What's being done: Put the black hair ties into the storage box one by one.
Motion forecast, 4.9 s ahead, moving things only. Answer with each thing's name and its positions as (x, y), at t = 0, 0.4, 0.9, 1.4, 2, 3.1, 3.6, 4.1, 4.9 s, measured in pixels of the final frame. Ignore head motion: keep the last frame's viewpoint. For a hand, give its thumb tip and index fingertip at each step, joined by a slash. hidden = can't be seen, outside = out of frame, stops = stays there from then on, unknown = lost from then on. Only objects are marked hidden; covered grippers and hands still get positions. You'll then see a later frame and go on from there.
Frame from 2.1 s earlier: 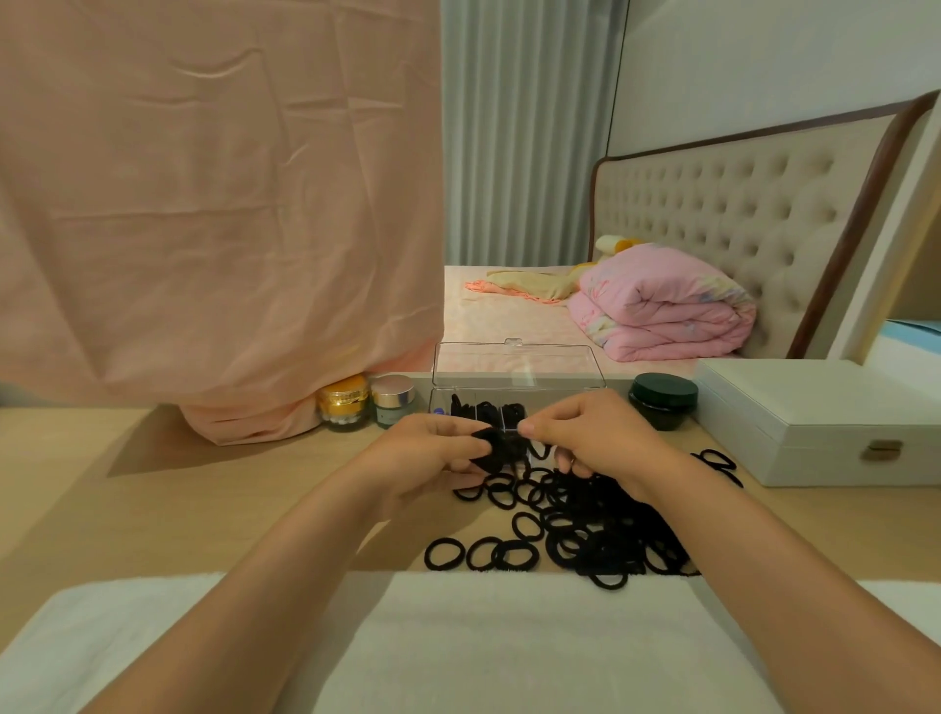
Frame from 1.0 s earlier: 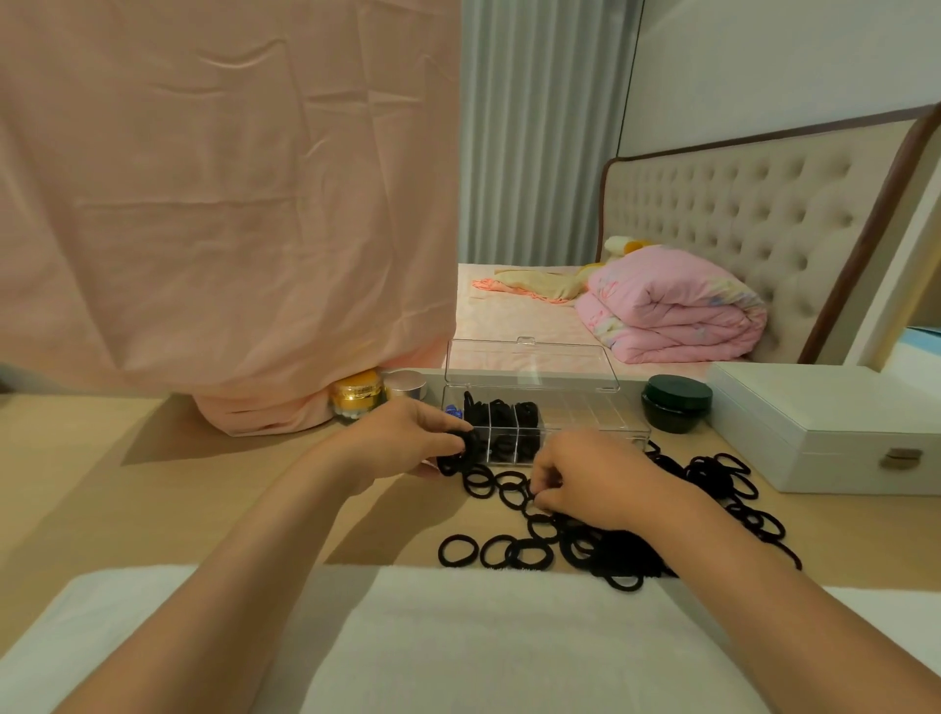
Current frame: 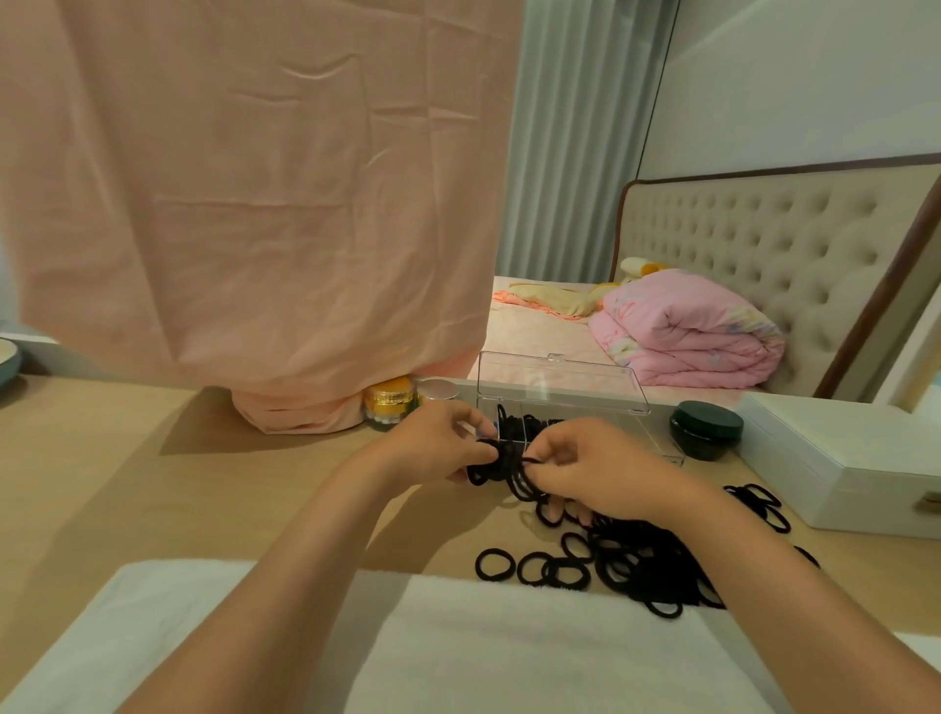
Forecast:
bunch of black hair ties: (490, 462) (534, 459) (549, 447) (603, 390) (586, 437) hidden hidden hidden hidden
bunch of black hair ties: hidden hidden hidden hidden hidden hidden hidden (548, 563) (525, 523)
left hand: (491, 450)/(493, 440) (529, 441)/(542, 440) (541, 451)/(546, 429) (561, 375)/(561, 364) (576, 433)/(584, 402) (556, 468)/(570, 471) (522, 536)/(533, 547) (560, 548)/(573, 550) (525, 510)/(550, 509)
right hand: (524, 474)/(524, 481) (545, 453)/(545, 430) (554, 450)/(540, 442) (605, 390)/(605, 390) (587, 439)/(595, 442) (614, 506)/(596, 502) (608, 551)/(586, 531) (594, 519)/(574, 513) (605, 492)/(587, 492)

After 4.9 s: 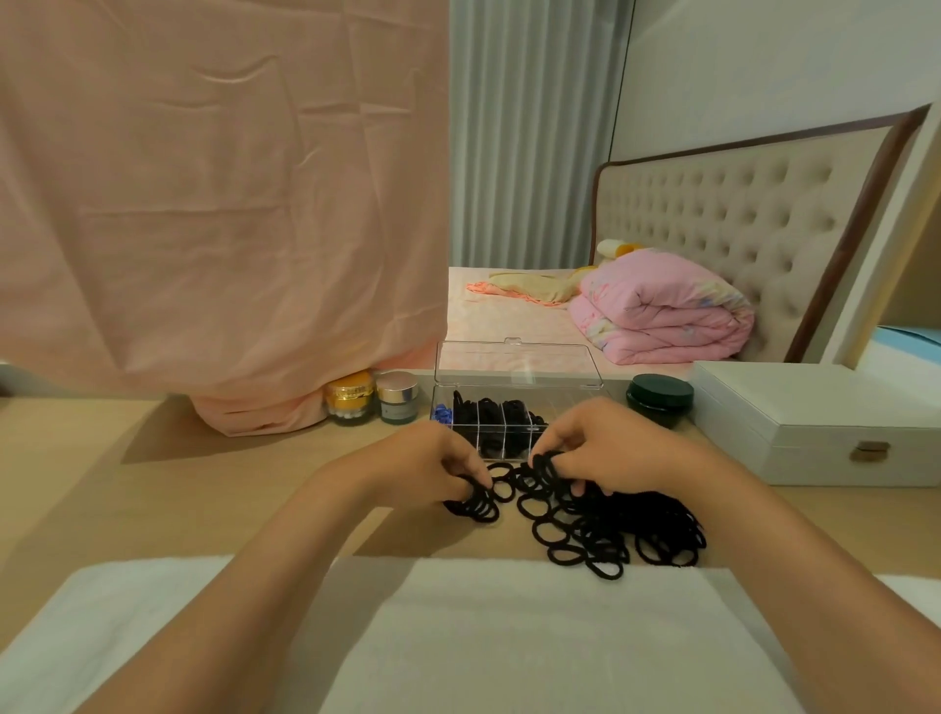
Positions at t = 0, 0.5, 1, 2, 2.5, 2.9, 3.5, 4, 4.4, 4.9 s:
bunch of black hair ties: (473, 501) (474, 505) (470, 505) (522, 450) (540, 457) (541, 438) (538, 421) (553, 365) (529, 395) (531, 405)
left hand: (473, 488)/(498, 485) (471, 492)/(494, 482) (463, 487)/(481, 476) (523, 458)/(543, 439) (522, 457)/(528, 434) (490, 428)/(494, 425) (537, 421)/(550, 399) (538, 353)/(547, 351) (504, 398)/(515, 369) (537, 414)/(532, 382)
right hand: (548, 465)/(530, 466) (529, 502)/(520, 494) (547, 458)/(526, 451) (520, 448)/(523, 441) (548, 460)/(537, 453) (546, 436)/(527, 432) (541, 416)/(533, 411) (561, 367)/(557, 369) (534, 391)/(532, 396) (541, 400)/(529, 384)

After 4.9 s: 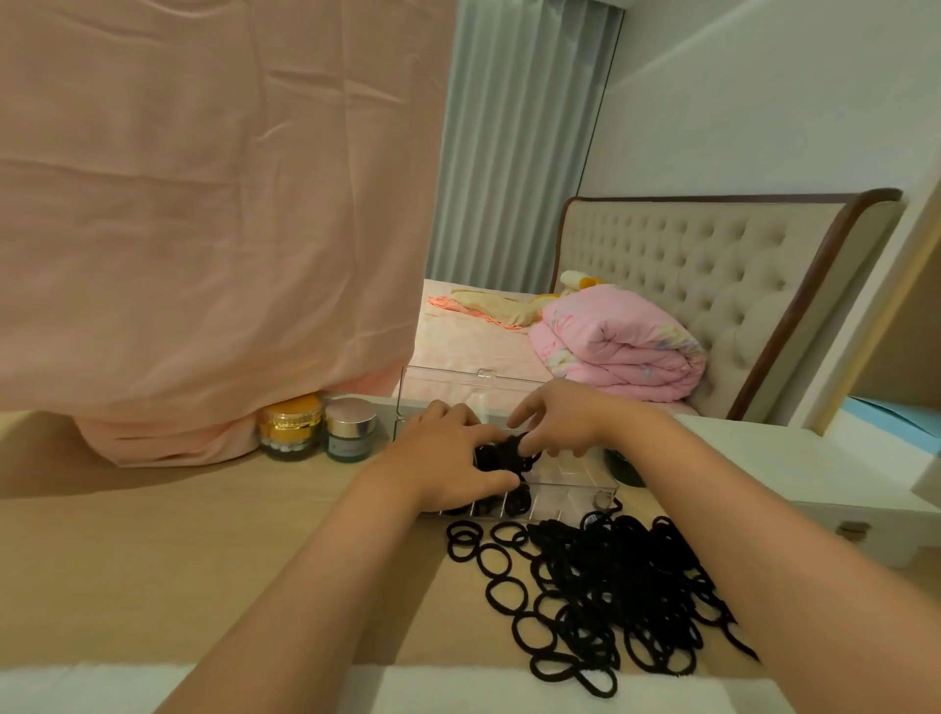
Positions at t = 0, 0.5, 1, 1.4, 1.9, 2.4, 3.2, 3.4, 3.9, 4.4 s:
bunch of black hair ties: hidden hidden hidden hidden hidden hidden hidden (547, 532) (554, 516) (537, 510)
left hand: (517, 468)/(511, 426) (511, 491)/(502, 415) (501, 491)/(513, 450) (497, 496)/(504, 452) (502, 491)/(507, 424) (560, 542)/(600, 525) (521, 549)/(534, 535) (531, 535)/(537, 534) (562, 502)/(562, 500) (533, 516)/(558, 505)
right hand: (520, 449)/(506, 427) (522, 482)/(525, 501) (539, 445)/(509, 453) (512, 483)/(500, 498) (532, 471)/(499, 460) (622, 505)/(609, 512) (580, 572)/(554, 547) (572, 546)/(564, 537) (552, 514)/(547, 508) (546, 516)/(550, 520)

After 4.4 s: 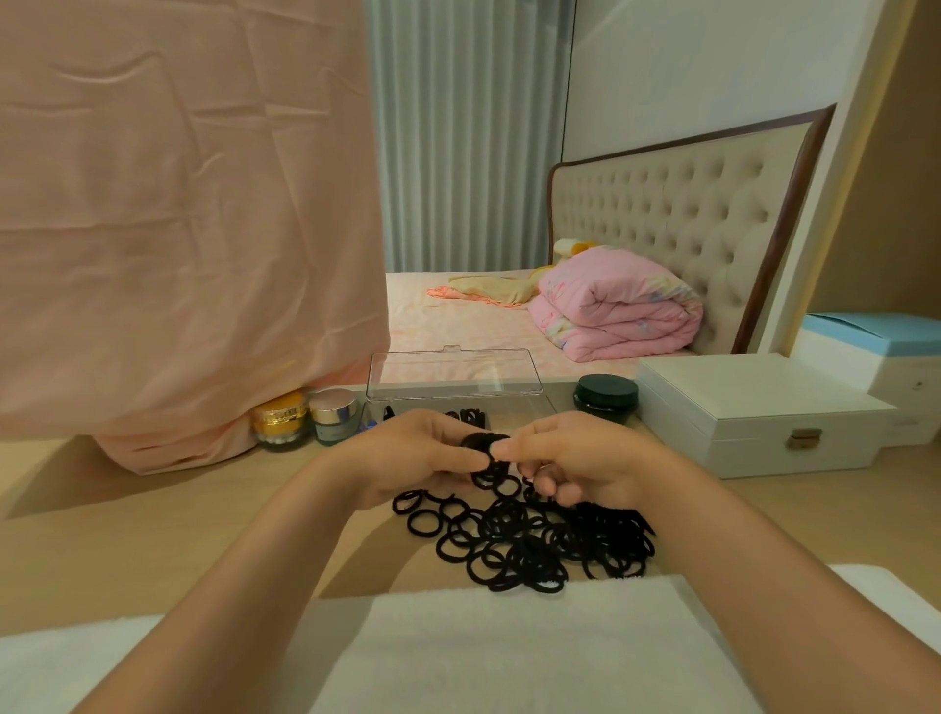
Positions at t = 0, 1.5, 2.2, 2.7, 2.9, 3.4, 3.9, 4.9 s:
bunch of black hair ties: (487, 456) (499, 431) (526, 404) (501, 416) (503, 430) (498, 439) stops
left hand: (482, 462)/(507, 449) (491, 412)/(504, 418) (509, 394)/(514, 388) (474, 415)/(482, 394) (473, 416)/(483, 401) (484, 438)/(487, 398) (499, 427)/(509, 407) (485, 483)/(504, 468)
right hand: (490, 459)/(499, 463) (494, 424)/(506, 427) (524, 400)/(520, 400) (498, 407)/(504, 403) (508, 414)/(511, 417) (504, 430)/(503, 452) (535, 434)/(511, 445) (518, 471)/(519, 474)

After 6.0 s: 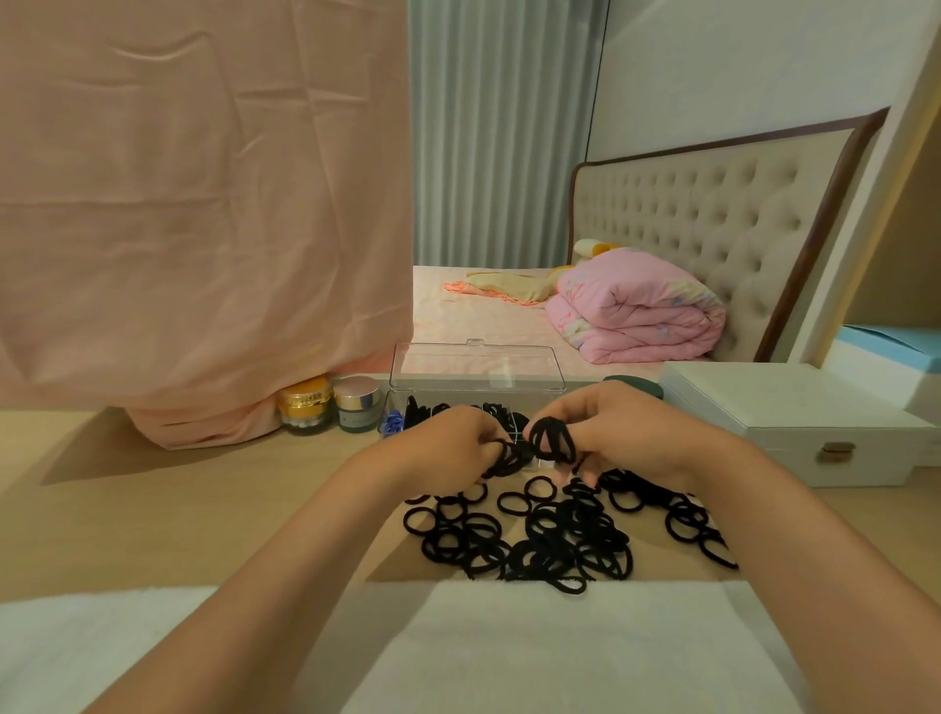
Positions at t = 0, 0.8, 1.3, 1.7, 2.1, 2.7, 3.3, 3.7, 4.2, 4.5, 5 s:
bunch of black hair ties: (509, 456) (522, 458) (506, 438) (490, 446) (480, 439) (497, 438) (516, 434) (528, 412) (542, 377) (518, 399) (521, 416)
left hand: (499, 442)/(503, 462) (521, 460)/(525, 451) (502, 439)/(510, 433) (492, 442)/(494, 444) (479, 435)/(480, 437) (498, 440)/(497, 443) (510, 430)/(519, 429) (525, 405)/(520, 403) (513, 374)/(515, 374) (512, 418)/(501, 376) (511, 420)/(516, 382)
right hand: (537, 445)/(524, 443) (525, 463)/(521, 461) (520, 423)/(520, 439) (509, 497)/(527, 494) (522, 436)/(521, 454) (513, 408)/(504, 428) (515, 414)/(520, 422) (533, 401)/(521, 409) (539, 374)/(538, 371) (510, 397)/(518, 395) (522, 403)/(523, 411)

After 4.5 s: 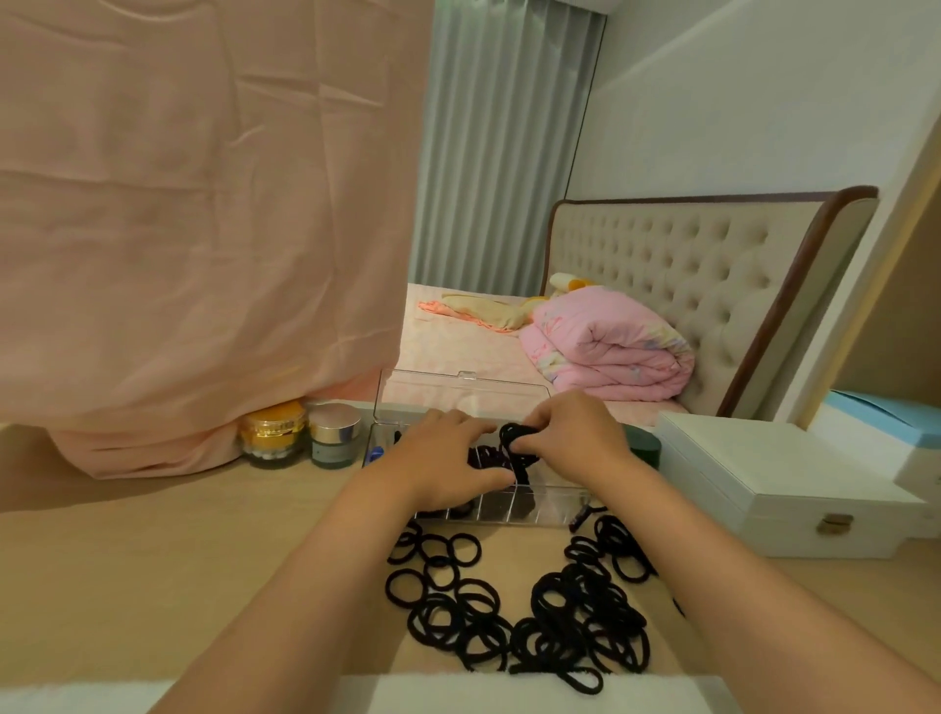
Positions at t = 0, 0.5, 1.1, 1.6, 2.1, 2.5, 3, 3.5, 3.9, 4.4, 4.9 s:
bunch of black hair ties: (518, 445) (517, 462) hidden hidden (523, 471) (523, 471) hidden hidden hidden hidden hidden
bunch of black hair ties: hidden hidden hidden hidden hidden hidden (441, 566) (465, 519) (474, 533) (498, 523) (484, 588)
left hand: (513, 468)/(500, 417) (512, 470)/(517, 426) (519, 478)/(506, 422) (564, 520)/(559, 517) (519, 612)/(523, 585) (458, 545)/(459, 557) (448, 587)/(465, 577) (466, 496)/(470, 506) (480, 517)/(483, 527) (493, 546)/(504, 522) (466, 580)/(474, 581)
right hand: (510, 442)/(517, 440) (519, 448)/(518, 456) (523, 476)/(523, 501) (574, 574)/(550, 543) (546, 599)/(512, 537) (499, 558)/(508, 556) (532, 500)/(511, 497) (517, 594)/(477, 572) (515, 540)/(507, 541) (500, 527)/(500, 497) (501, 585)/(474, 577)

